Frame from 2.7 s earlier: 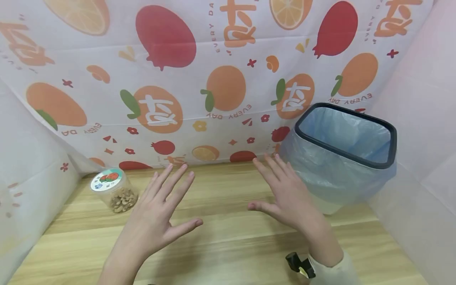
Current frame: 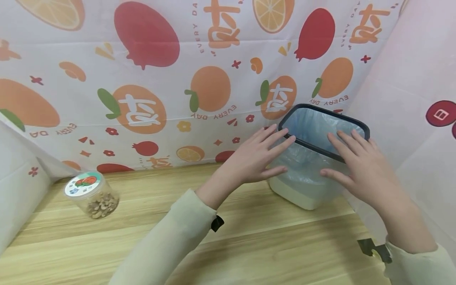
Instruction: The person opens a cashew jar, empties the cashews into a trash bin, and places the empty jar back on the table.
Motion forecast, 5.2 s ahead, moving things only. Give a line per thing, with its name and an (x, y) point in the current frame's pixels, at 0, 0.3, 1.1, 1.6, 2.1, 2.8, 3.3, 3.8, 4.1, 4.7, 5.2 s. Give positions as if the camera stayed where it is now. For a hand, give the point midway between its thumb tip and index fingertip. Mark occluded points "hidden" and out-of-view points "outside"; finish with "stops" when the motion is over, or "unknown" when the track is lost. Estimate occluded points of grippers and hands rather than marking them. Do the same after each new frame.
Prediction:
trash bin with black rim and blue liner: (316, 155) (316, 155) (319, 156) (318, 156) (315, 155) (298, 156) (283, 157) (271, 158) (263, 159) (250, 159) (239, 157)
left hand: (279, 155) (282, 151) (292, 149) (290, 145) (283, 146) (266, 147) (251, 150) (240, 153) (231, 157) (220, 163) (210, 168)
right hand: (314, 156) (319, 155) (324, 162) (326, 161) (320, 161) (305, 163) (292, 164) (281, 166) (273, 167) (261, 166) (251, 166)

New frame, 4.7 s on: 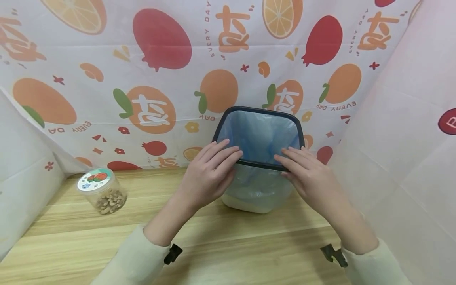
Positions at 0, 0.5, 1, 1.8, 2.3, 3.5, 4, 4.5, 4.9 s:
trash bin with black rim and blue liner: (256, 159) (245, 157) (233, 156) (223, 155) stops
left hand: (227, 162) (217, 167) (207, 168) (197, 165) (196, 158) (165, 176) (121, 177) (96, 176) (98, 180)
right hand: (267, 167) (256, 166) (247, 163) (236, 156) (235, 151) (227, 158) (164, 189) (121, 196) (108, 195)

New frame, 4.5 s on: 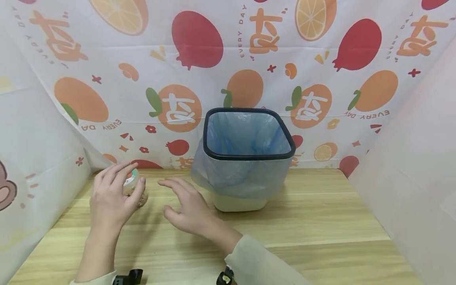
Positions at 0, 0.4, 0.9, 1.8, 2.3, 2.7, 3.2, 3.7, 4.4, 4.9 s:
clear plastic cashew jar: (135, 192) (135, 192) (133, 190) (135, 190) (149, 191) (170, 197) (198, 209) (222, 222) (233, 229) (249, 231)
round jar lid with white and green label: (128, 177) (128, 177) (126, 176) (126, 177) (140, 180) (160, 186) (188, 200) (210, 213) (220, 220) (236, 223)
left hand: (126, 173) (125, 177) (122, 176) (123, 177) (138, 177) (159, 183) (186, 199) (205, 211) (215, 219) (232, 225)
right hand: (148, 195) (134, 191) (124, 188) (122, 188) (133, 188) (152, 193) (176, 207) (199, 216) (206, 224) (219, 230)

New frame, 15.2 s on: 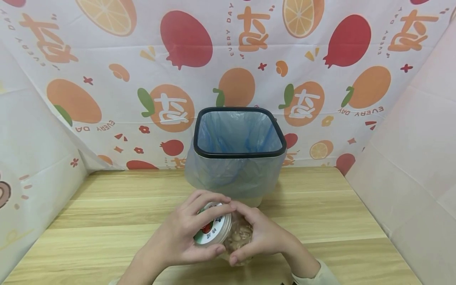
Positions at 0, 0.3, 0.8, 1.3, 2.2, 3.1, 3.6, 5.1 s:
round jar lid with white and green label: (212, 226) (210, 221) (210, 222) (210, 222) (211, 222) (210, 216) (208, 219) (209, 216)
left hand: (219, 228) (217, 221) (217, 225) (218, 225) (219, 228) (219, 222) (218, 224) (218, 218)

